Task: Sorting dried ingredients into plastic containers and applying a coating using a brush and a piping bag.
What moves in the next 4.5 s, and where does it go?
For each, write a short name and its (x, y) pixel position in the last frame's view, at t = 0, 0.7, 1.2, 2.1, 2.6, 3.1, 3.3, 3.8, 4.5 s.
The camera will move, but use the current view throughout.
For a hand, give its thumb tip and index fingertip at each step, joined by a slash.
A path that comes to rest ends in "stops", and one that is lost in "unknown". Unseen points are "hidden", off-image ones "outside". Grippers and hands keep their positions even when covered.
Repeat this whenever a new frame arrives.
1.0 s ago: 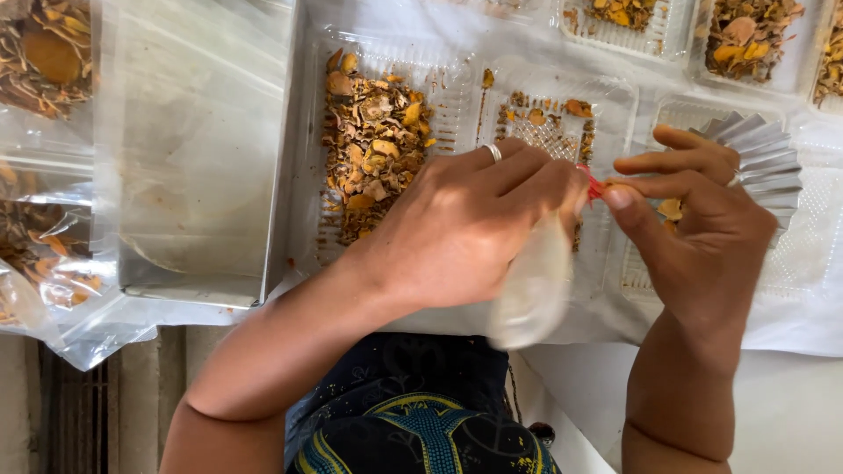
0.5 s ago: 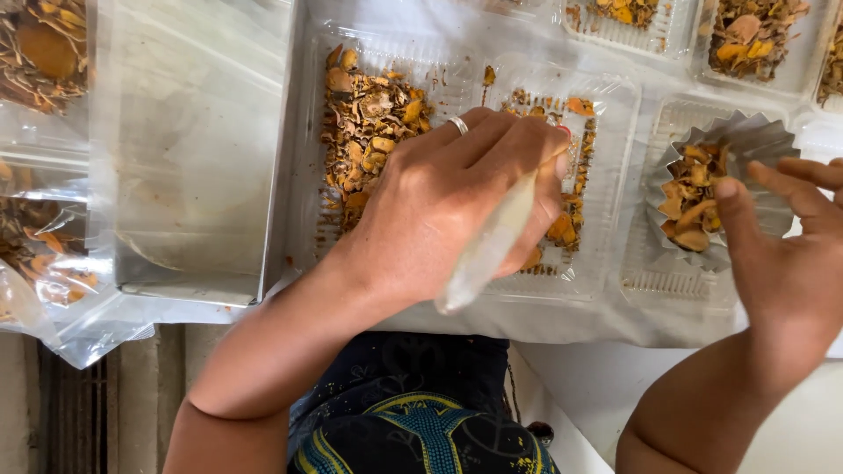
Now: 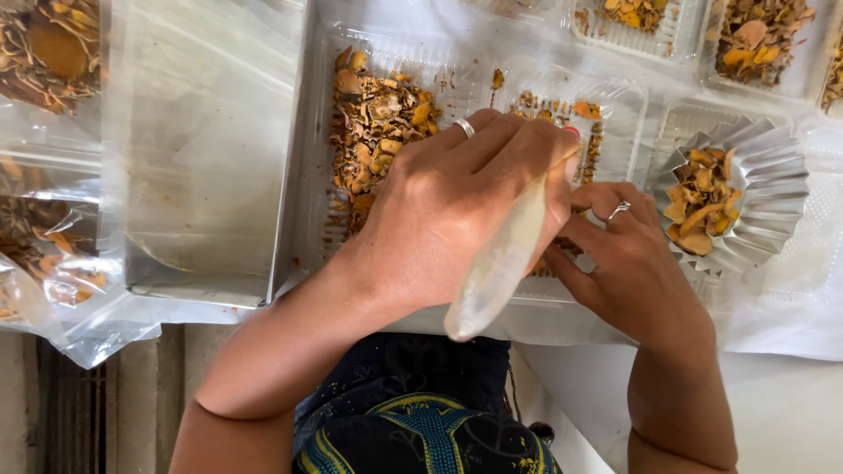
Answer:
translucent-handled brush with red bristles: (522, 230) (510, 196) (496, 184) (485, 229) (539, 213) (525, 197) (556, 197) (548, 197) (555, 183)
orange dried turmeric slice: hidden hidden hidden (614, 200) (603, 200) (612, 203) (614, 211) (598, 218) hidden
left hand: (554, 156)/(563, 152) (545, 188)/(553, 189) (533, 174)/(546, 177) (587, 230)/(595, 225) (567, 230)/(577, 229) (556, 222)/(571, 214) (547, 210)/(562, 199) (553, 212)/(565, 183) (525, 202)/(538, 177)
right hand: (549, 240)/(551, 230) (650, 210)/(666, 195) (577, 246)/(597, 226) (608, 212)/(613, 202) (608, 215)/(614, 206) (630, 214)/(634, 205) (633, 220)/(638, 213) (611, 225)/(618, 215) (724, 196)/(729, 198)

